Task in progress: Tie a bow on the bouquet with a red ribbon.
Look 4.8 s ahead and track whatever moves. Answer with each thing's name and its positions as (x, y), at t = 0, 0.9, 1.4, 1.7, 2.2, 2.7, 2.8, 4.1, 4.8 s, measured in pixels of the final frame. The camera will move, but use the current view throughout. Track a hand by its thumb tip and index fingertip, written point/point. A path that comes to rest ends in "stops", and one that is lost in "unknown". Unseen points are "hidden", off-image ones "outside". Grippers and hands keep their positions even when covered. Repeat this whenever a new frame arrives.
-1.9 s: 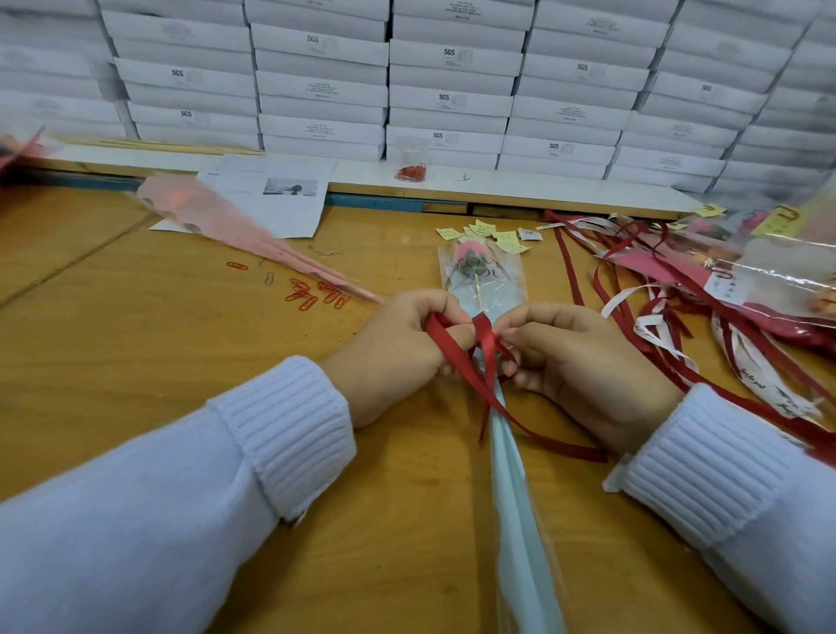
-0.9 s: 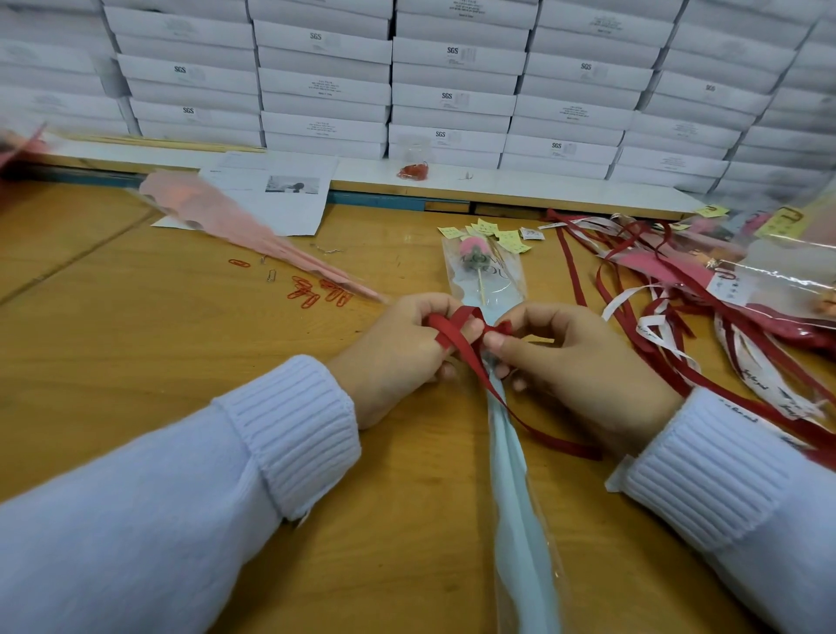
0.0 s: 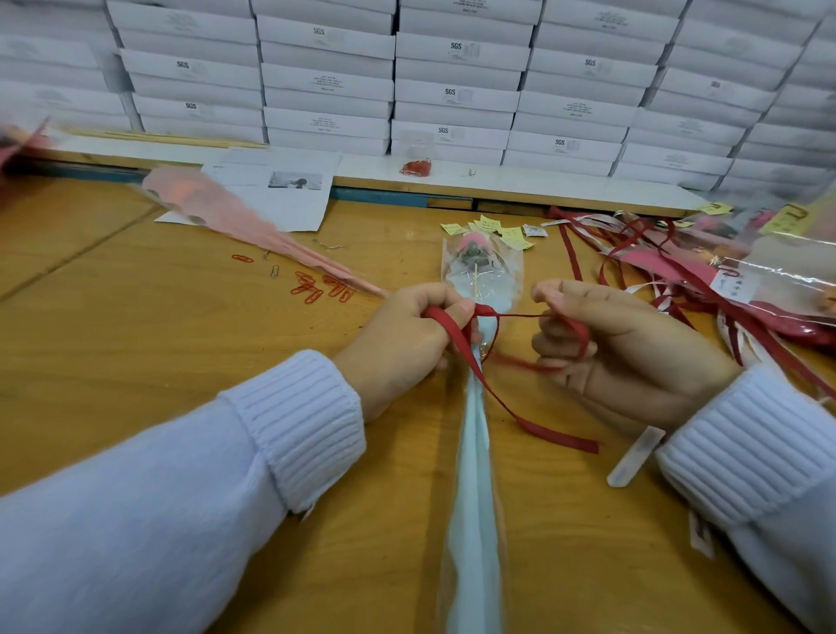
red ribbon: (482, 319) (482, 338) (475, 334) (473, 338) (469, 343) (471, 344) (470, 344) (486, 343) (472, 361)
left hand: (470, 301)/(477, 328) (494, 317)/(489, 335) (457, 308)/(446, 325) (436, 308)/(428, 321) (436, 317)/(434, 321) (439, 255)/(423, 309) (442, 300)/(430, 310) (488, 307)/(502, 333) (466, 315)/(493, 313)
right hand: (544, 298)/(536, 303) (493, 330)/(491, 358) (520, 341)/(521, 354) (536, 348)/(542, 362) (529, 335)/(528, 348) (505, 339)/(493, 345) (498, 338)/(485, 343) (493, 342)/(498, 363) (502, 339)/(497, 333)

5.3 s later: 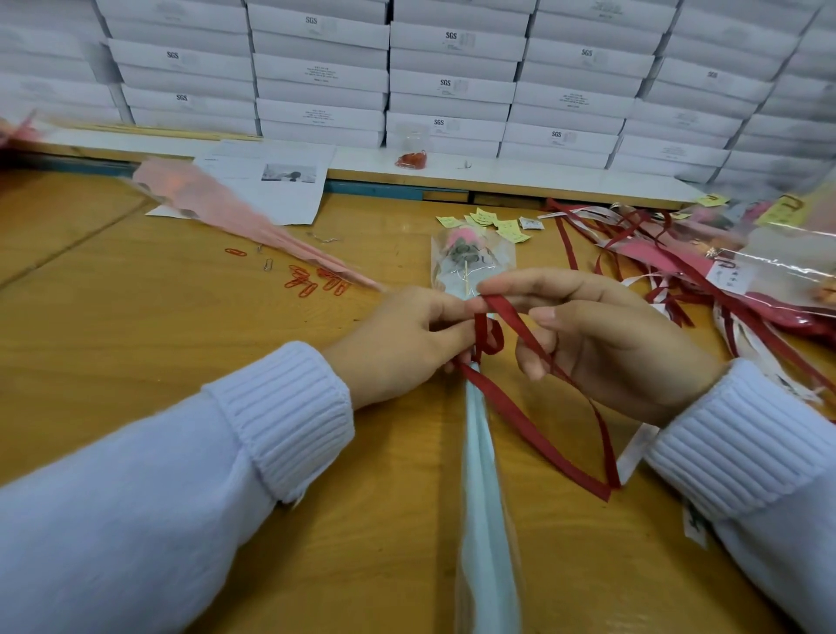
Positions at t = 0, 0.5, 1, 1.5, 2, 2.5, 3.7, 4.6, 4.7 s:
pink rose bouquet in light blue and clear wrap: (475, 408) (479, 410) (479, 413) (487, 418) (488, 421) (472, 410) (481, 410) stops
left hand: (491, 320)/(496, 345) (493, 328)/(498, 361) (499, 341)/(485, 315) (497, 354)/(488, 339) (490, 331)/(483, 335) (490, 321)/(476, 322) (492, 327)/(497, 336) (485, 318)/(481, 331) (485, 318)/(483, 330)
right hand: (528, 321)/(480, 294) (517, 327)/(500, 273) (493, 328)/(493, 324) (501, 331)/(492, 328) (497, 349)/(501, 330) (493, 338)/(476, 331) (497, 349)/(518, 385) (489, 351)/(486, 360) (488, 354)/(476, 354)

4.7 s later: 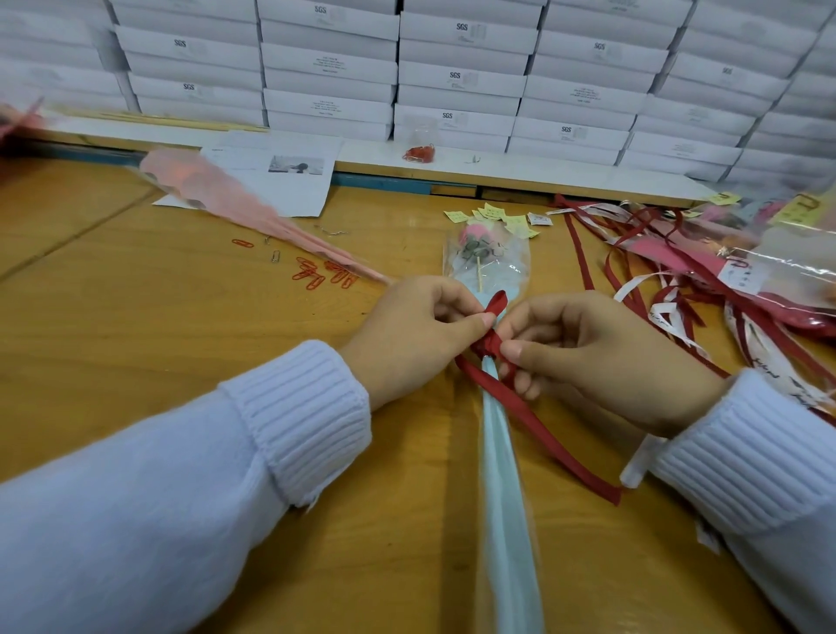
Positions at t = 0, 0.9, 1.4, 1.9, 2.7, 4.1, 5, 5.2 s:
pink rose bouquet in light blue and clear wrap: (494, 408) (502, 404) (502, 405) (497, 407) (501, 392) (492, 394) stops
left hand: (495, 313)/(493, 325) (509, 331)/(514, 339) (506, 338)/(505, 353) (501, 333)/(489, 350) (448, 299)/(436, 315) (481, 315)/(474, 318) (499, 350)/(493, 342) (501, 352)/(495, 344)
right hand: (498, 349)/(486, 349) (486, 355)/(493, 361) (485, 360)/(492, 360) (503, 324)/(506, 343) (543, 305)/(548, 336) (522, 311)/(510, 327) (521, 318)/(512, 297) (510, 311)/(506, 284)

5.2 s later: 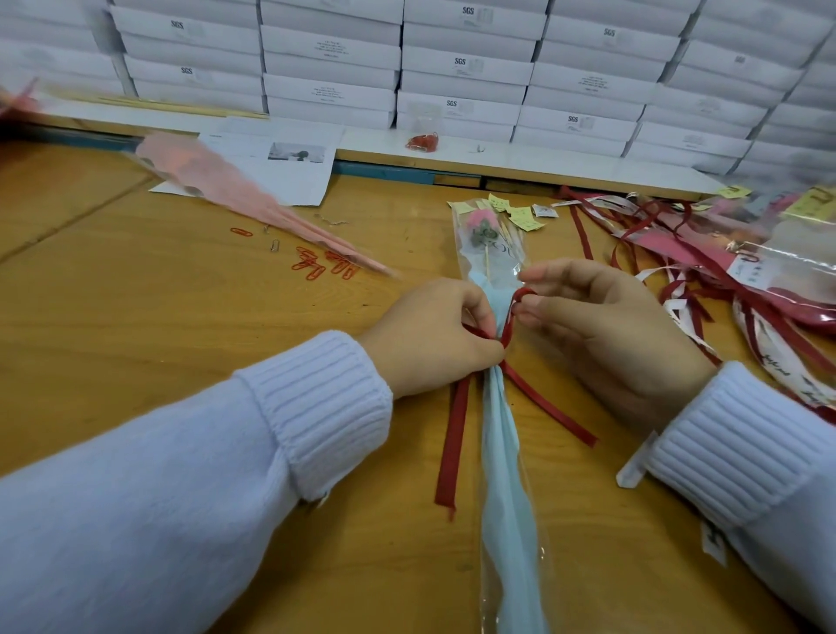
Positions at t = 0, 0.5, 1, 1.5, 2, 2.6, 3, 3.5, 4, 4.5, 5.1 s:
pink rose bouquet in light blue and clear wrap: (495, 396) (496, 398) (495, 396) (505, 398) (506, 395) (509, 395) (498, 392) (500, 395) (508, 396) (529, 402) (527, 392)
red ribbon: (502, 348) (498, 354) (492, 346) (498, 346) (497, 342) (503, 344) (491, 341) (494, 345) (503, 352) (521, 359) (505, 346)
left hand: (506, 347)/(500, 338) (501, 333)/(502, 329) (477, 321)/(484, 320) (475, 324)/(489, 311) (499, 320)/(500, 316) (466, 313)/(476, 301) (496, 307)/(483, 325) (497, 317)/(487, 339) (504, 333)/(489, 354) (520, 356)/(493, 372) (490, 333)/(487, 354)
right hand: (516, 305)/(512, 276) (523, 299)/(526, 291) (502, 361)/(498, 353) (510, 345)/(513, 355) (508, 343)/(509, 355) (513, 347)/(516, 356) (508, 346)/(507, 331) (512, 336)/(510, 344) (518, 324)/(515, 320) (511, 327)/(511, 306) (531, 330)/(535, 320)

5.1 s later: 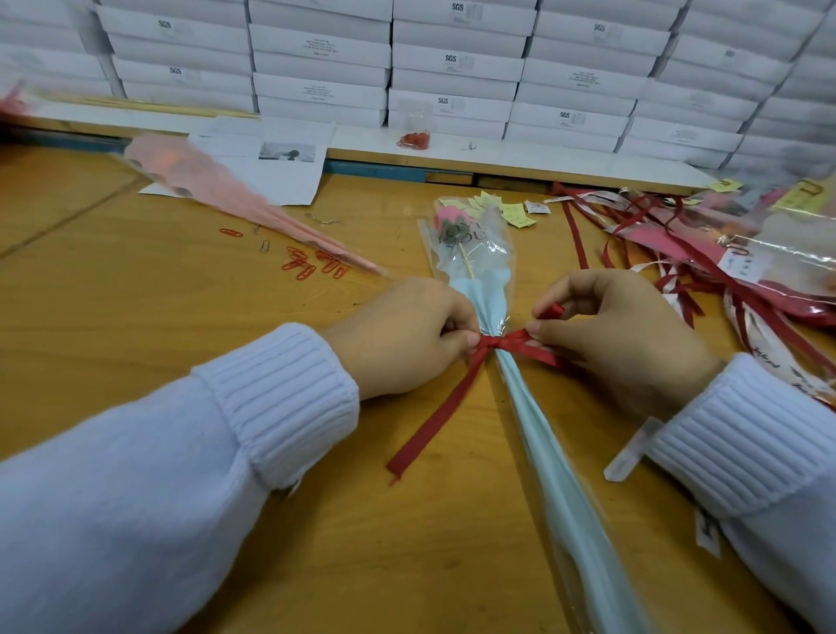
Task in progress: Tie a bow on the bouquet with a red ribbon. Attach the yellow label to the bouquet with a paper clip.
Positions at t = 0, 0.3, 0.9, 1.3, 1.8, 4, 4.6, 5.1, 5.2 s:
pink rose bouquet in light blue and clear wrap: (517, 388) (515, 386) (514, 391) (532, 364) hidden hidden (666, 555) stops
red ribbon: (495, 342) (491, 340) (495, 339) (504, 311) hidden (532, 578) stops
left hand: (480, 330)/(477, 351) (473, 329)/(474, 353) (493, 328)/(489, 345) (500, 288)/(492, 329) unknown
right hand: (521, 326)/(525, 316) (531, 326)/(535, 312) (483, 352)/(494, 291) (498, 330)/(512, 276) unknown

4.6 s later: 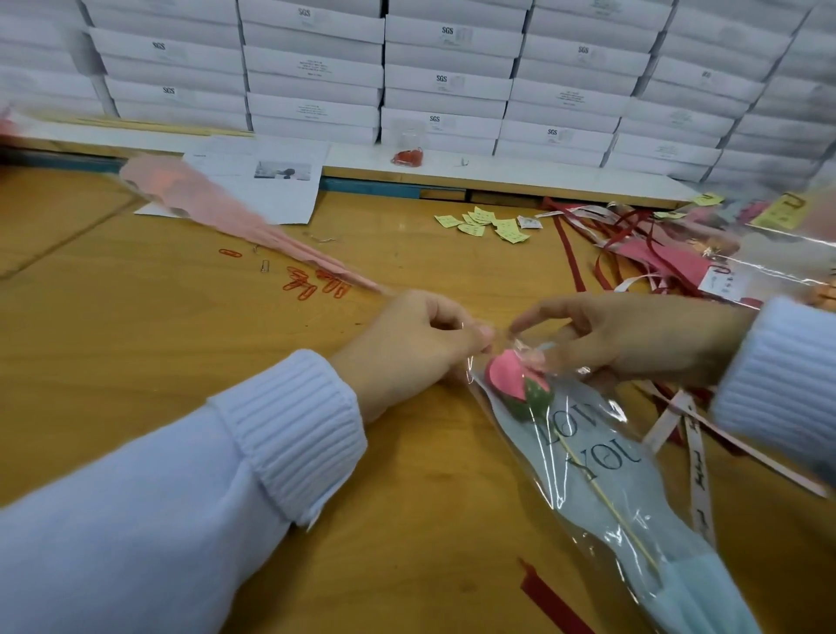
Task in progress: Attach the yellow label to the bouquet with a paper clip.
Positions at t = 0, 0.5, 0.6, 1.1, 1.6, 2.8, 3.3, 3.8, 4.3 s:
pink rose bouquet in light blue and clear wrap: (673, 569) (671, 564) (671, 563) (665, 556) (666, 559) (687, 569) (695, 580) stops
yellow handwritten label: (509, 231) (509, 231) (503, 231) (509, 252) (502, 260) (490, 306) (499, 336) (505, 329) (512, 324)
left hand: (499, 328)/(491, 354) (488, 331)/(481, 335) (488, 329)/(486, 320) (488, 331)/(490, 321) (483, 330)/(484, 323) (483, 320)/(489, 330) (486, 316)/(488, 332) (493, 316)/(492, 311) (489, 304)/(480, 297)
right hand: (545, 371)/(507, 343) (503, 243)/(510, 215) (492, 242)/(507, 217) (510, 264)/(536, 268) (502, 260)/(515, 254) (497, 294)/(491, 302) (484, 296)/(481, 297) (505, 309)/(491, 297) (516, 292)/(498, 284)

